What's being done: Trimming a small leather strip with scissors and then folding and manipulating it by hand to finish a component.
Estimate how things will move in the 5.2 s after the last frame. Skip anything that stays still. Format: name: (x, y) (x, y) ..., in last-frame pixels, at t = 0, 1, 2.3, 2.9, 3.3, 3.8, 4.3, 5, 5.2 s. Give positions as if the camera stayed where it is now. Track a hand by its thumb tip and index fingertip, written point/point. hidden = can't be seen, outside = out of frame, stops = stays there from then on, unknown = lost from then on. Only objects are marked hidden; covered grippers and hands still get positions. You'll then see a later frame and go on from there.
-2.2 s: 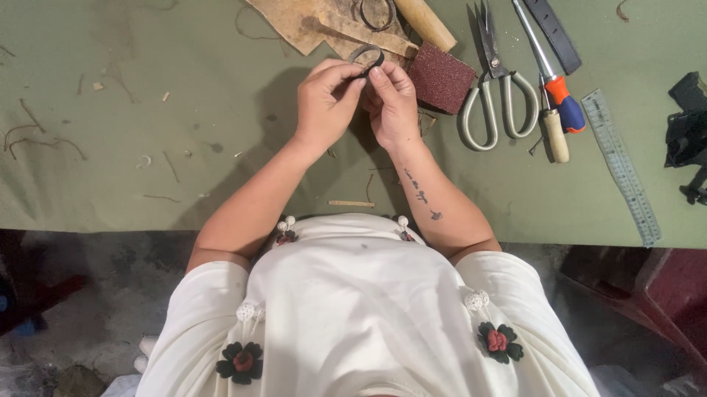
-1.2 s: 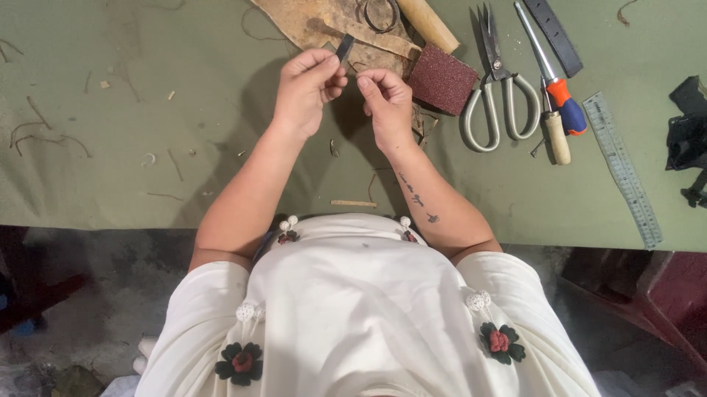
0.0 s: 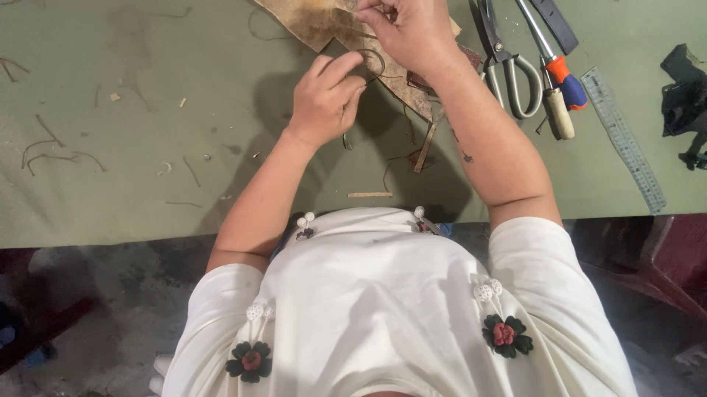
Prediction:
small black leather loop: (369, 64) (333, 45) (336, 46) (332, 46) (332, 49) (364, 75) (372, 76) (332, 46) (335, 50)
left hand: (357, 78)/(358, 87) (324, 58)/(322, 65) (325, 57)/(326, 64) (322, 58)/(325, 64) (321, 58)/(323, 64) (342, 87)/(351, 90) (354, 86)/(359, 90) (319, 57)/(317, 65) (325, 61)/(323, 69)
right hand: (359, 8)/(362, 15) (328, 68)/(332, 56) (339, 65)/(337, 69) (347, 101)/(346, 105) (369, 104)/(369, 111) (384, 31)/(382, 37) (364, 30)/(365, 32) (332, 70)/(337, 50) (333, 68)/(334, 59)

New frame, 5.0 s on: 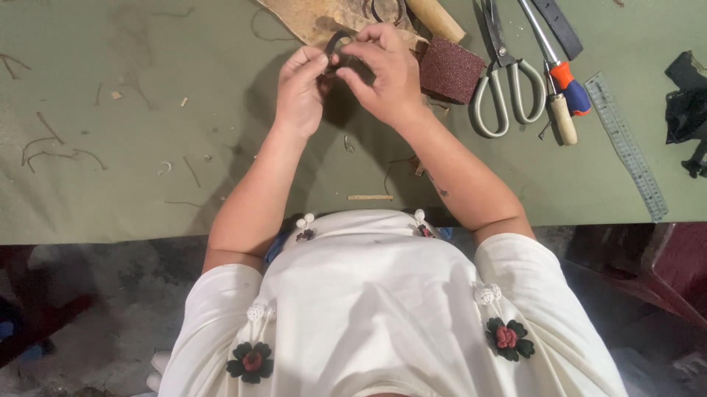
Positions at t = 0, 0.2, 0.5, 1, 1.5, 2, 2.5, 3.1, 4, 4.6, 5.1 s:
small black leather loop: (339, 46) (341, 50) (345, 52) (341, 52) (341, 51) (365, 72) (373, 76) (329, 44) (334, 50) stops
left hand: (326, 57)/(323, 65) (331, 62)/(329, 69) (332, 63)/(334, 67) (329, 60)/(329, 65) (326, 61)/(327, 66) (352, 77)/(346, 87) (360, 90)/(361, 95) (317, 57)/(314, 63) (320, 57)/(318, 65) stops
right hand: (338, 70)/(344, 50) (339, 69)/(340, 59) (345, 71)/(344, 68) (354, 83)/(357, 90) (364, 95)/(366, 100) (378, 73)/(383, 76) (362, 52)/(369, 52) (384, 52)/(387, 56) (328, 83)/(337, 62) (348, 80)/(351, 87) (351, 89)/(354, 97)

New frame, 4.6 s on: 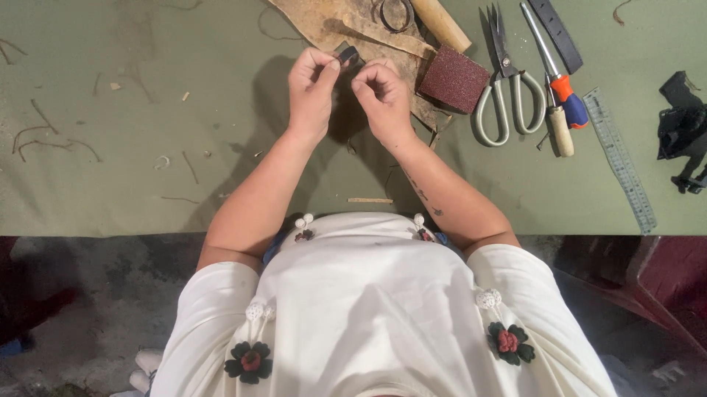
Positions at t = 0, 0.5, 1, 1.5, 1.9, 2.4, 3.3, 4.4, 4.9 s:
small black leather loop: (348, 56) (344, 54) (351, 60) (378, 84) (377, 77) (341, 56) (352, 62) (355, 63) (373, 81)
left hand: (336, 63)/(333, 70) (333, 59)/(330, 67) (337, 66)/(338, 74) (368, 89)/(368, 95) (363, 83)/(363, 89) (328, 61)/(323, 68) (340, 66)/(336, 74) (342, 69)/(341, 75) (358, 87)/(362, 94)
right hand: (356, 81)/(359, 89) (357, 91)/(360, 98) (363, 108)/(361, 106) (379, 45)/(382, 47) (371, 54)/(374, 55) (391, 68)/(391, 58) (356, 81)/(362, 89) (363, 96)/(365, 98) (377, 72)/(381, 68)

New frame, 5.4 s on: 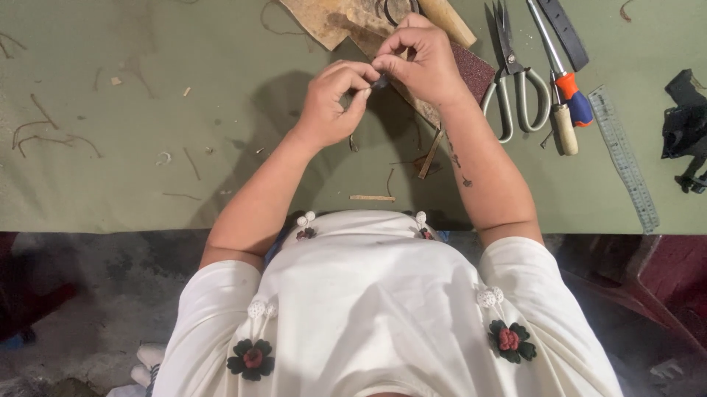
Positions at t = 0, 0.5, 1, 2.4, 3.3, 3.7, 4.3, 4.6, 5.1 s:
small black leather loop: (379, 81) (360, 60) (348, 53) (356, 60) (380, 72) (371, 65) (350, 45) (354, 47) (353, 66)
left hand: (365, 87)/(361, 94) (341, 65)/(339, 73) (331, 55)/(328, 64) (343, 67)/(340, 74) (366, 86)/(368, 94) (354, 74)/(356, 77) (339, 57)/(336, 65) (344, 60)/(343, 67) (336, 56)/(347, 71)
right hand: (370, 59)/(380, 60) (384, 55)/(390, 58) (386, 64)/(387, 63) (363, 94)/(363, 97) (376, 48)/(376, 49) (372, 35)/(373, 24) (353, 56)/(353, 53) (351, 57)/(356, 54) (353, 62)/(362, 71)

